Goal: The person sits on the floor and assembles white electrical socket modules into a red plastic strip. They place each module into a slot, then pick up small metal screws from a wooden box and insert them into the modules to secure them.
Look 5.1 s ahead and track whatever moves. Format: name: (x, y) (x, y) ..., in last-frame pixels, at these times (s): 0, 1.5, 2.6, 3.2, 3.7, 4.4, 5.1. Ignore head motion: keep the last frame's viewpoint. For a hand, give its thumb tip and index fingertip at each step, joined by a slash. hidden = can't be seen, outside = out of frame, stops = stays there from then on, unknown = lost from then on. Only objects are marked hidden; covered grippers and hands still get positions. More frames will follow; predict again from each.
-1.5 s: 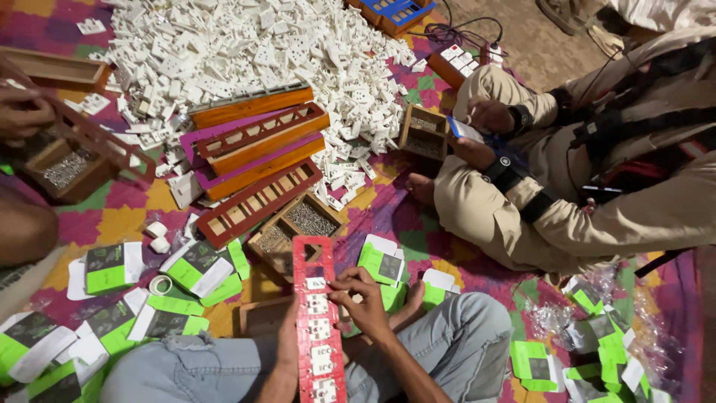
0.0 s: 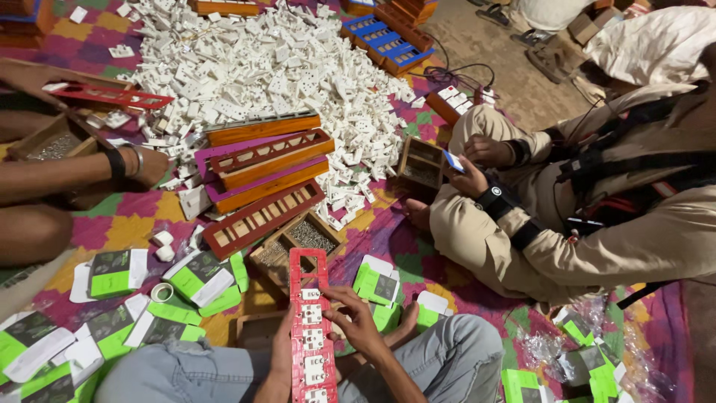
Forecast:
red plastic strip with white sockets: (312, 334) (309, 335) (304, 320) (325, 359) (301, 395) (307, 395) (286, 387)
white switch module: hidden hidden hidden hidden hidden (355, 227) (386, 287)
left hand: (290, 306)/(319, 308) (289, 307)/(315, 305) (283, 300)/(294, 294) (341, 323)/(339, 327) (347, 358)/(332, 358) (355, 365)/(339, 352) outside/(320, 347)
right hand: (324, 314)/(324, 298) (323, 315)/(323, 298) (312, 342)/(309, 314) (425, 300)/(394, 302) (361, 264)/(360, 261) (345, 232)/(348, 220) (381, 304)/(388, 284)

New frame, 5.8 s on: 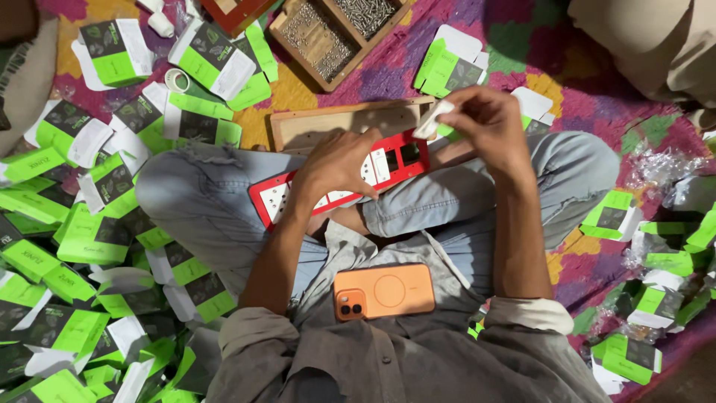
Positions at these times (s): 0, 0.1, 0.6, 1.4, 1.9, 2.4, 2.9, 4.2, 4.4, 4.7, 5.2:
red plastic strip with white sockets: (340, 178) (341, 180) (336, 182) (338, 184) (340, 184) (341, 181) (350, 179) (366, 189) (370, 188) stops
white switch module: (433, 119) (414, 148) (397, 166) (397, 164) (399, 167) (405, 168) (406, 166) (420, 180) stops
left hand: (371, 197)/(374, 142) (371, 198)/(373, 144) (374, 198)/(375, 146) (381, 143)/(377, 146) (377, 135)/(376, 145) (368, 148)/(381, 127) (367, 145)/(382, 123) (416, 177)/(403, 157) (416, 190)/(400, 157) (417, 203)/(409, 151) (415, 206)/(407, 152)
right hand: (440, 118)/(442, 105) (421, 139)/(419, 129) (404, 153)/(398, 143) (393, 181)/(396, 146) (418, 175)/(401, 161) (415, 180)/(402, 174) (413, 186)/(412, 140) (387, 81)/(382, 63) (360, 18)/(356, 6) (370, 4)/(370, 3) outside

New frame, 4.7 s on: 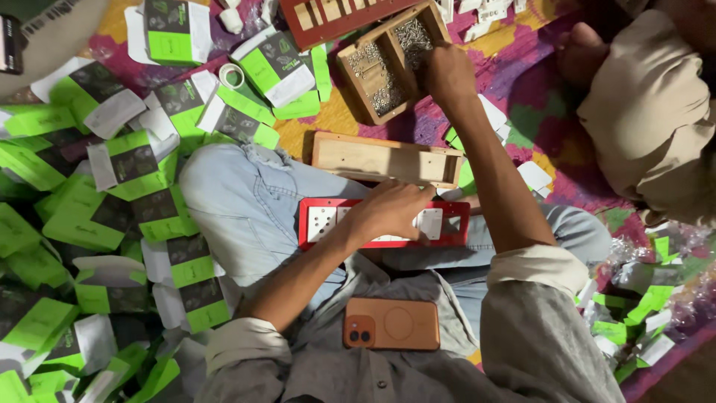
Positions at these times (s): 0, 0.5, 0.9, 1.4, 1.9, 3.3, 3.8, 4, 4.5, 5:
red plastic strip with white sockets: (384, 224) (381, 225) (377, 225) (369, 227) (368, 228) (371, 220) (372, 222) (373, 222) (375, 225) (372, 230)
small metal screw: hidden (430, 66) (457, 111) (430, 208) (428, 215) hidden hidden hidden hidden hidden
left hand: (422, 244)/(422, 195) (421, 247)/(422, 196) (412, 253)/(419, 197) (411, 249)/(418, 193) (410, 251)/(419, 191) (401, 242)/(417, 189) (401, 247)/(414, 197) stops
right hand: (417, 61)/(417, 60) (425, 58)/(432, 58) (463, 108)/(458, 105) (445, 208)/(447, 204) (441, 217)/(438, 211) (431, 203)/(424, 188) (431, 205)/(426, 194) (430, 212)/(427, 197) (433, 204)/(431, 196) (446, 206)/(438, 199)

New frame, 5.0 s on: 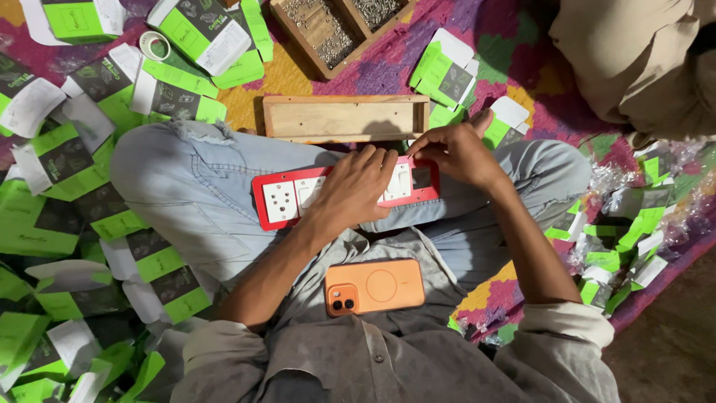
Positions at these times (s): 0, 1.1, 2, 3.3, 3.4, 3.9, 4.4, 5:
right hand: (420, 156)/(412, 150) (422, 171)/(410, 160) (415, 164)/(407, 158) (420, 102)/(422, 98) (410, 52)/(417, 50) outside outside outside

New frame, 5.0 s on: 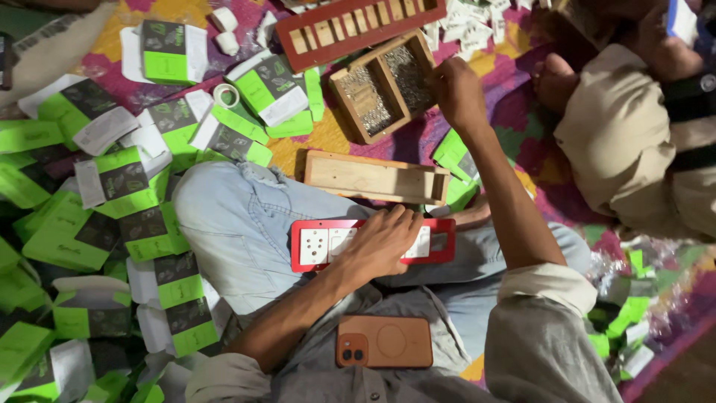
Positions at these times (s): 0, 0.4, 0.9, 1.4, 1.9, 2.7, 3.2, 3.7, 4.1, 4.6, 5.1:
red plastic strip with white sockets: (373, 243) (370, 242) (366, 246) (363, 245) (365, 245) (366, 238) (365, 229) (365, 229) (364, 229) (364, 235) (367, 242)
small metal screw: hidden (447, 109) (427, 226) (424, 232) hidden hidden hidden hidden hidden hidden hidden
left hand: (398, 266)/(413, 215) (398, 267)/(412, 213) (398, 269)/(415, 217) (397, 269)/(415, 217) (396, 269)/(414, 217) (395, 260)/(412, 209) (395, 256)/(408, 207) (393, 255)/(407, 202) (392, 254)/(405, 203) (397, 261)/(406, 212) (396, 269)/(408, 215)
right hand: (430, 73)/(432, 71) (444, 96)/(445, 96) (442, 224)/(439, 218) (436, 239)/(431, 229) (432, 235)/(428, 229) (422, 225)/(423, 207) (421, 221)/(419, 205) (421, 218)/(421, 203) (420, 216)/(421, 201) (425, 227)/(420, 215) (441, 206)/(436, 202)

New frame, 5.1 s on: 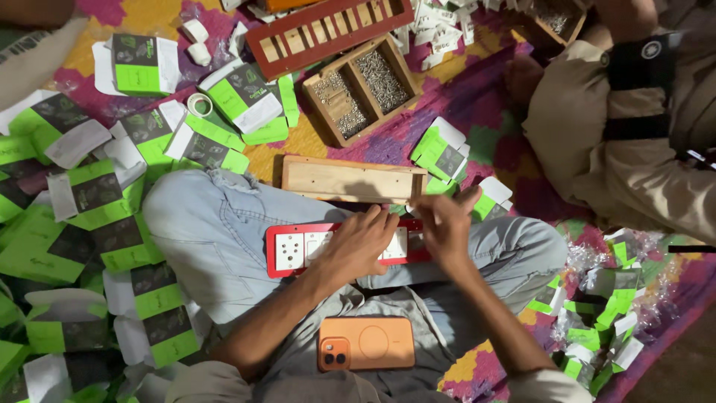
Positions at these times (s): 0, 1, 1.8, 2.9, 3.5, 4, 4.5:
right hand: (422, 206)/(416, 203) (379, 88)/(380, 84) (375, 71)/(379, 69) (407, 243)/(408, 230) (409, 238)/(405, 222) (408, 238)/(404, 222) (403, 228)/(404, 222)

